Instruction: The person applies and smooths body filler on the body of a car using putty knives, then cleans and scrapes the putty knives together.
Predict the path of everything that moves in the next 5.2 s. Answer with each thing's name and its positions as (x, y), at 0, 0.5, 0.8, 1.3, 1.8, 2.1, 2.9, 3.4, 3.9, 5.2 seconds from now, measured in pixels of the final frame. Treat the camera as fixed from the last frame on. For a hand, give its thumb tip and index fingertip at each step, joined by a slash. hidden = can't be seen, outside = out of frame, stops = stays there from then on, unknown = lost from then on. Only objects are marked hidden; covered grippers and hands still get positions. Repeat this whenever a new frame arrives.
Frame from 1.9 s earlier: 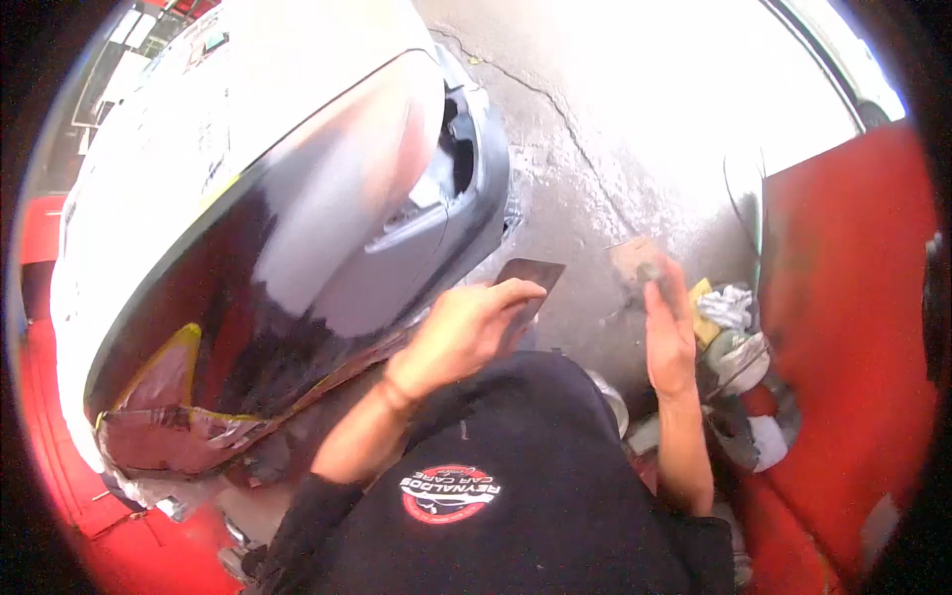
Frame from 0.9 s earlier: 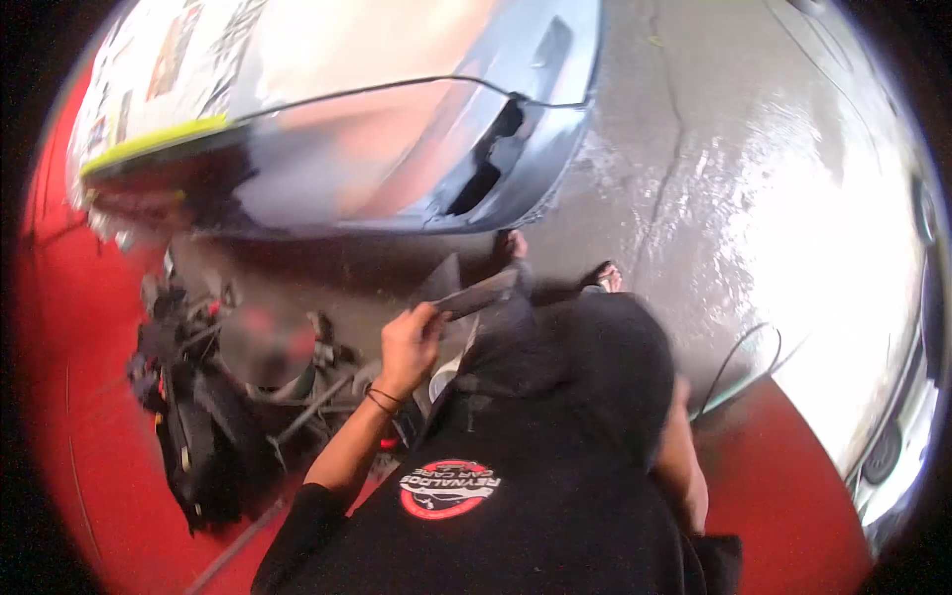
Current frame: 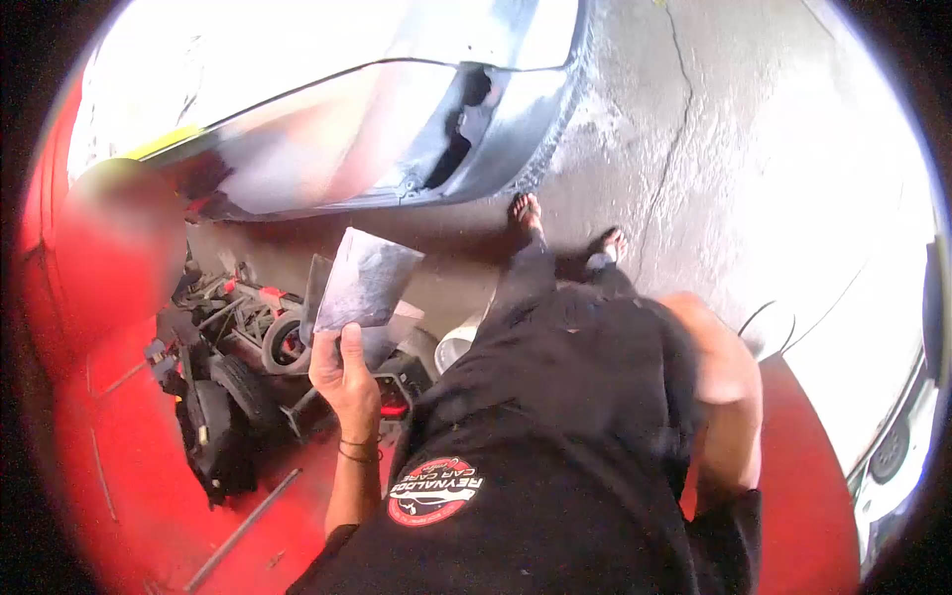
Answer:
metal putty knife blade: (317, 295) (423, 246) (384, 252) hidden hidden hidden (536, 287) (707, 305) (643, 347) (688, 287)
metal putty knife blade with pink filler: (367, 278) (485, 292) (413, 125) (295, 102) (302, 90) (389, 80) (659, 125) (762, 221) (764, 219) (770, 332)
left hand: (353, 324)/(357, 326) (445, 293)/(433, 276) (384, 277)/(383, 265) (447, 332)/(444, 333) (443, 312)/(436, 313) (449, 318)/(444, 316) (518, 299)/(513, 273) (687, 308)/(682, 263) (616, 364)/(615, 329) (677, 304)/(667, 269)
right hand: (642, 356)/(626, 314) (512, 302)/(503, 263) (415, 173)/(393, 128) (305, 116)/(285, 78) (315, 102)/(291, 63) (433, 69)/(400, 44) (672, 125)/(646, 103) (776, 226)/(748, 184) (766, 228)/(759, 192) (763, 338)/(774, 359)

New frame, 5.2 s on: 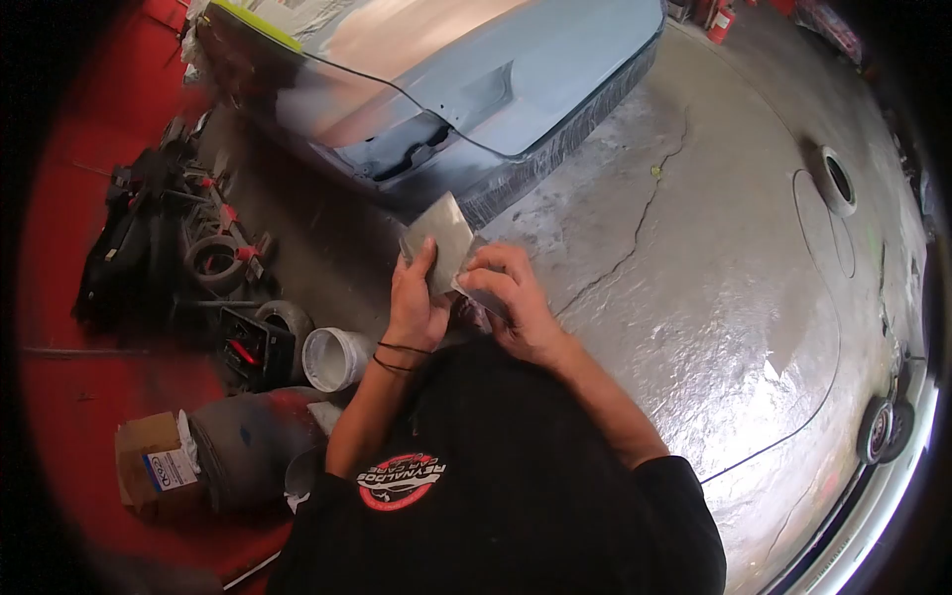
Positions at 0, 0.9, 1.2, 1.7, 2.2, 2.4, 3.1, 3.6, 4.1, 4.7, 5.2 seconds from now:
metal putty knife blade: (442, 241) (459, 301) (493, 354) (492, 338) stops
metal putty knife blade with pink filler: (480, 280) (502, 197) (505, 156) (456, 97) (449, 89) (457, 103) (430, 102) (448, 113) (451, 108) (465, 106) (449, 109)
left hand: (425, 238)/(435, 226) (449, 295)/(450, 306) (489, 354)/(482, 360) (490, 344)/(483, 356) stops
right hand: (489, 306)/(465, 279) (543, 178)/(511, 169) (536, 142)/(510, 138) (450, 115)/(452, 88) (451, 111)/(438, 91) (456, 121)/(444, 101) (427, 107)/(431, 88) (448, 124)/(442, 103) (447, 125)/(436, 107) (461, 114)/(460, 96) (444, 123)/(438, 102)

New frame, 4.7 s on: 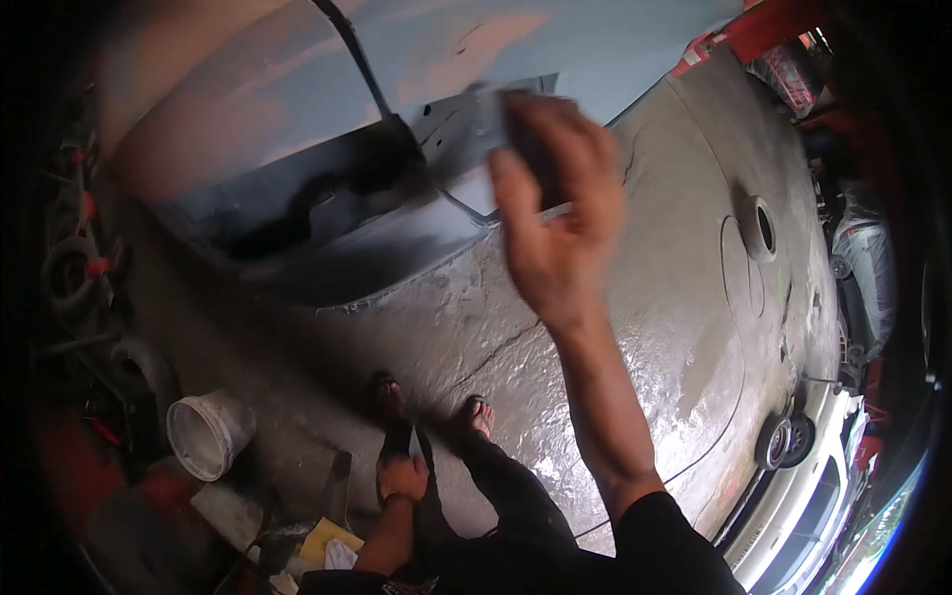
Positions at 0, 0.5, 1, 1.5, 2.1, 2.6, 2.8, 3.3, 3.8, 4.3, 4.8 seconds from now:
metal putty knife blade: (415, 445) (412, 444) (412, 446) (416, 449) (412, 444) (414, 446) (413, 443) (416, 440) (416, 434) (458, 461) (676, 528)
metal putty knife blade with pink filler: (524, 141) (484, 137) (558, 53) (540, 79) (510, 90) (506, 129) (591, 85) (526, 135) (581, 70) (659, 521) (734, 530)
left hand: (419, 460)/(407, 466) (416, 458)/(405, 465) (418, 460)/(404, 467) (422, 461)/(410, 469) (418, 457)/(404, 464) (419, 461)/(405, 469) (419, 456)/(407, 465) (421, 453)/(407, 461) (420, 446)/(405, 453) (459, 471)/(440, 441) (688, 536)/(674, 499)
right hand: (502, 160)/(521, 104) (445, 174)/(458, 102) (516, 110)/(550, 40) (494, 128)/(523, 66) (471, 114)/(506, 52) (464, 159)/(487, 101) (522, 124)/(570, 58) (480, 172)/(516, 109) (523, 109)/(569, 46) (637, 535)/(651, 518) (697, 572)/(714, 572)

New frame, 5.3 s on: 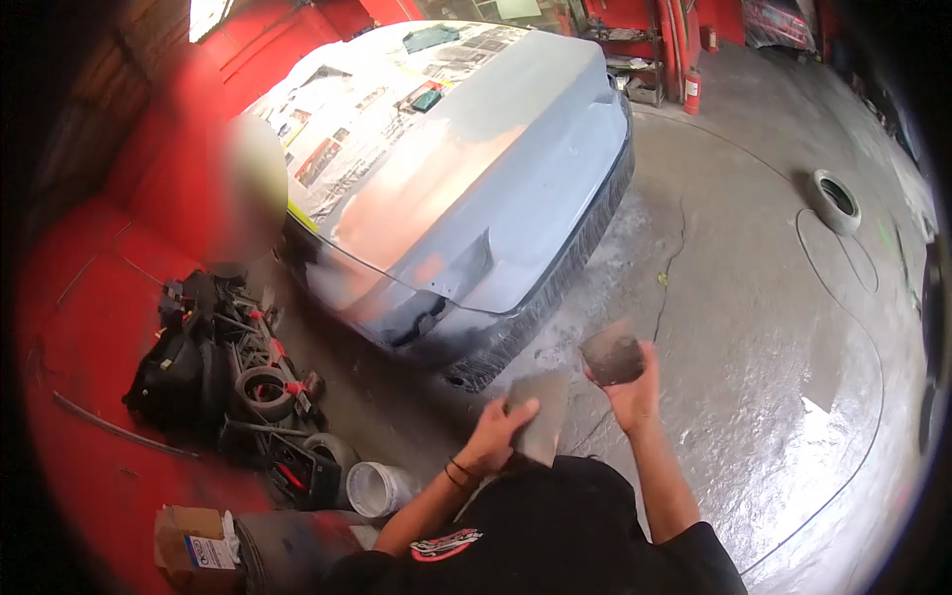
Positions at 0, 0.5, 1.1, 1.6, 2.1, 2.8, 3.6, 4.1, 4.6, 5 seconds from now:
metal putty knife blade: (538, 416) (476, 310) (475, 458) (484, 354) (475, 368) (420, 373) (403, 373) (475, 411) (536, 351) (572, 343)
metal putty knife blade with pink filler: (613, 354) (558, 374) (615, 419) (547, 364) (541, 365) (465, 370) (450, 374) (535, 368) (488, 370) (447, 369)
left hand: (528, 397)/(535, 394) (468, 316)/(457, 301) (475, 459)/(477, 451) (484, 375)/(493, 368) (484, 381)/(469, 343) (411, 395)/(433, 378) (398, 380)/(408, 366) (478, 416)/(481, 363) (477, 378)/(497, 364) (456, 379)/(464, 355)
right hand: (625, 349)/(610, 340) (569, 354)/(554, 366) (613, 410)/(615, 410) (538, 360)/(543, 351) (532, 360)/(543, 349) (448, 368)/(480, 350) (449, 370)/(454, 363) (537, 366)/(546, 357) (545, 393)/(537, 396) (575, 347)/(577, 336)

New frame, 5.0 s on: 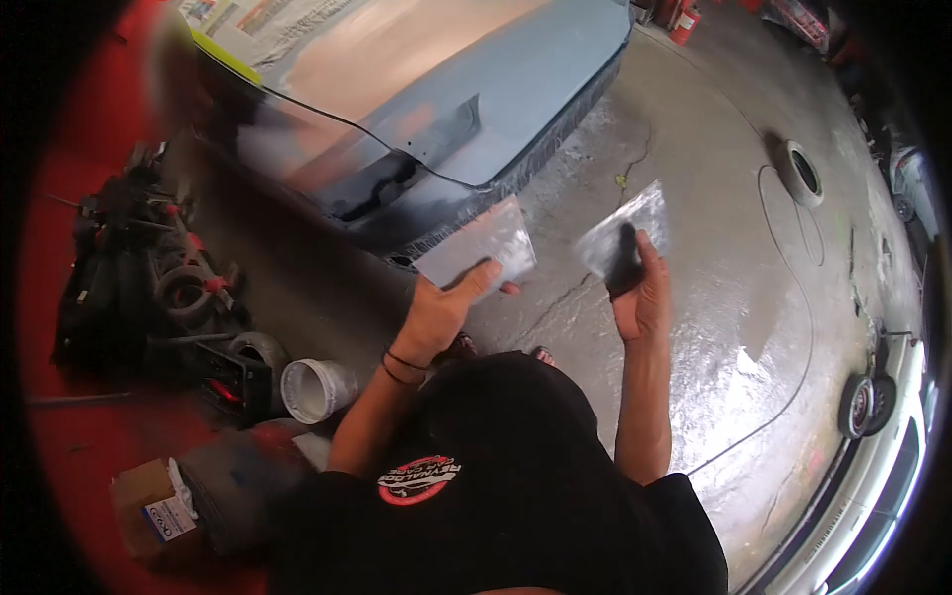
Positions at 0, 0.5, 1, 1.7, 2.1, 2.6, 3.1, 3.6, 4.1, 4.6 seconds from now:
metal putty knife blade: (625, 235) (578, 280) (522, 299) (521, 280) (546, 255) (485, 262) (434, 251) (500, 224) (688, 188) (654, 79)
metal putty knife blade with pink filler: (479, 250) (529, 257) (492, 304) (491, 291) (500, 262) (464, 284) (424, 267) (466, 193) (650, 165) (620, 90)
left hand: (495, 265)/(502, 231) (540, 270)/(545, 227) (516, 313)/(534, 292) (530, 295)/(543, 269) (531, 286)/(539, 260) (499, 292)/(513, 273) (428, 279)/(458, 265) (467, 189)/(468, 191) (660, 170)/(661, 175) (631, 91)/(628, 85)
right hand: (632, 240)/(627, 227) (589, 256)/(585, 251) (526, 289)/(536, 270) (522, 276)/(531, 260) (535, 253)/(542, 243) (478, 269)/(494, 255) (422, 240)/(434, 240) (511, 207)/(519, 201) (692, 178)/(691, 180) (656, 68)/(650, 70)

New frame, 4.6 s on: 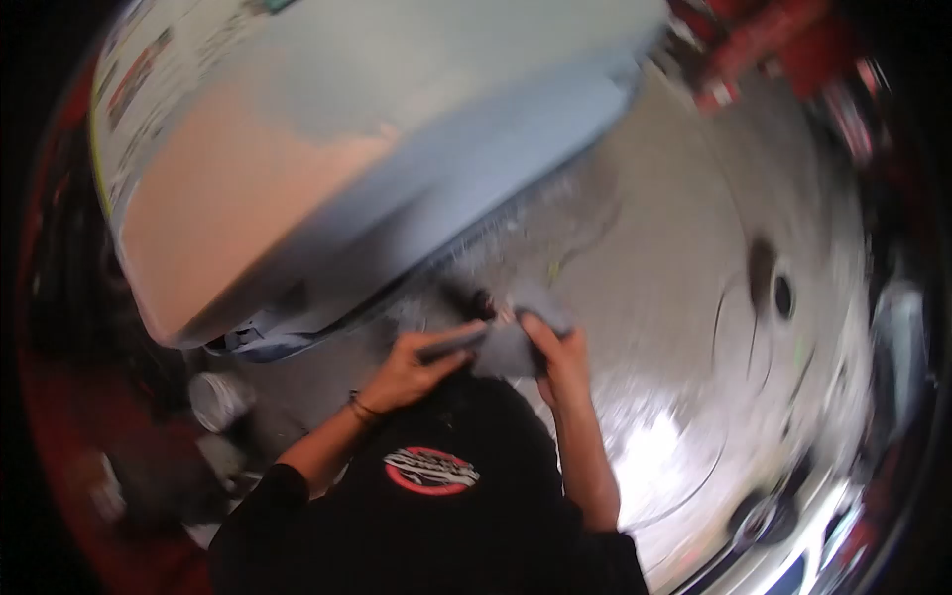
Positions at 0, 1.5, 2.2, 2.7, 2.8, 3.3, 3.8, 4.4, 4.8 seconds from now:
metal putty knife blade: (521, 333) (706, 222) hidden hidden hidden hidden hidden (761, 43) outside
metal putty knife blade with pink filler: (451, 345) (729, 290) (788, 232) (792, 254) (795, 257) (785, 203) (812, 139) (791, 73) (746, 6)
left hand: (466, 353)/(478, 327) (736, 278)/(722, 305) (797, 226)/(788, 245) (799, 249)/(791, 267) (801, 251)/(793, 269) (790, 205)/(786, 224) (812, 129)/(817, 153) (789, 68)/(790, 76) (739, 2)/(742, 5)
right hand: (532, 320)/(537, 299) (692, 216)/(691, 234) (623, 44)/outside unknown

